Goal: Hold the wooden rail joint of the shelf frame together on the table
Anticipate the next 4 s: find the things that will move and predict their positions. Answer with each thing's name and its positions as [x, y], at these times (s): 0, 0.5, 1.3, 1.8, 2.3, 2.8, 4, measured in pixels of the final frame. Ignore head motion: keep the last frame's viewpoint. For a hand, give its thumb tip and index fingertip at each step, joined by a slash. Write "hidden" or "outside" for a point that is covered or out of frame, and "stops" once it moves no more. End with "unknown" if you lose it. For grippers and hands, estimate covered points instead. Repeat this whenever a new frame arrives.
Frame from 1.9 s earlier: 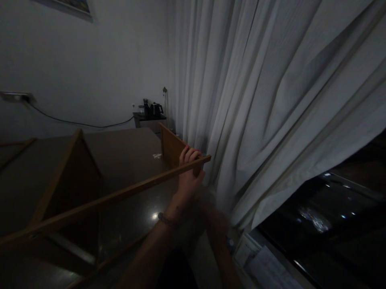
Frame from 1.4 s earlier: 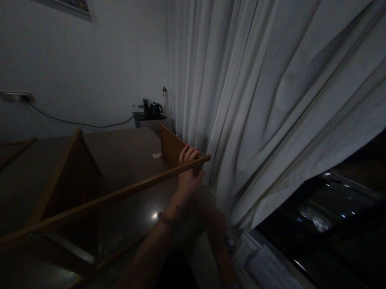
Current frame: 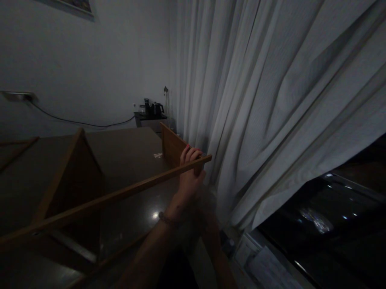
right hand: [198, 218]/[197, 210] [199, 214]/[199, 209] [202, 212]/[205, 205] [202, 212]/[204, 205] [198, 213]/[201, 208] [203, 213]/[201, 207] [204, 213]/[200, 212]

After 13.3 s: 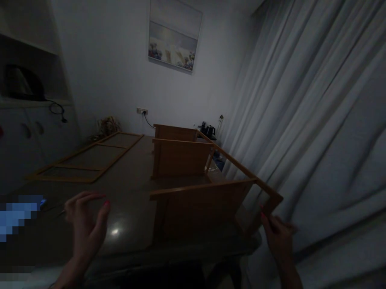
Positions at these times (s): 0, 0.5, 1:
left hand: [111, 200]/[102, 199] [153, 168]/[145, 161] [166, 165]/[164, 159]
right hand: [262, 216]/[260, 214] [264, 221]/[275, 219] [255, 217]/[261, 216]

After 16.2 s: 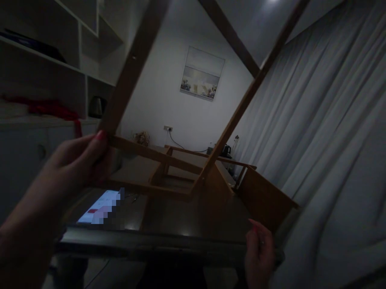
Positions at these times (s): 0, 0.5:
ladder-shaped wooden side frame: [190, 88] [286, 144]
left hand: [95, 146]/[106, 158] [177, 179]/[170, 189]
right hand: [252, 230]/[248, 224] [298, 240]/[304, 233]

